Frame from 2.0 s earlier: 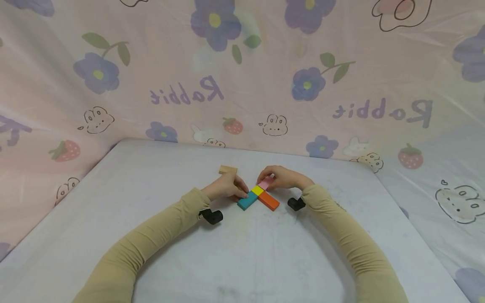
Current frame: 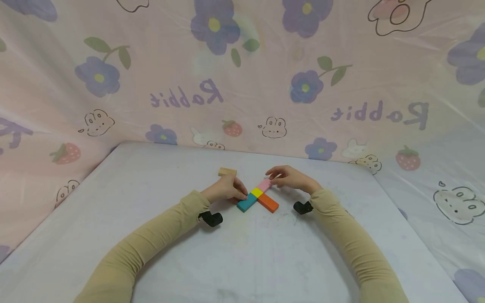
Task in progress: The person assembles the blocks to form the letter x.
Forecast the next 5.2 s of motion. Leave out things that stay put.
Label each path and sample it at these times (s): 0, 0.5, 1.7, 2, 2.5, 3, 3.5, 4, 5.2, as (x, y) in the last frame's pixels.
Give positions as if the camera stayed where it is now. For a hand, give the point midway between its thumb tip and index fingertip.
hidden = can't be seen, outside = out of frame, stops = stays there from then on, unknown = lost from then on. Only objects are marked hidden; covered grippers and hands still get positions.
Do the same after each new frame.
left hand: (249, 198) (249, 198) (244, 174) (237, 161) (238, 166) (232, 171) stops

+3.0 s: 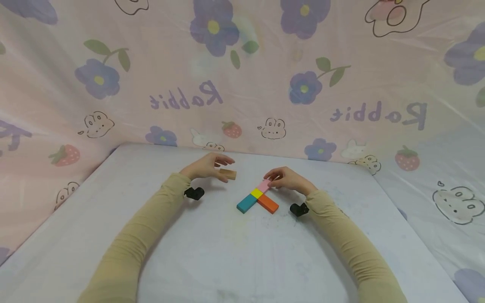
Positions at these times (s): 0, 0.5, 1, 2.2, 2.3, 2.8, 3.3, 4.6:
natural wood rectangular block: (227, 174) (227, 174) (228, 174) (230, 175) (231, 176) (240, 181) (243, 184) (247, 185)
left hand: (232, 172) (231, 175) (230, 174) (232, 176) (233, 176) (242, 182) (245, 186) (248, 187)

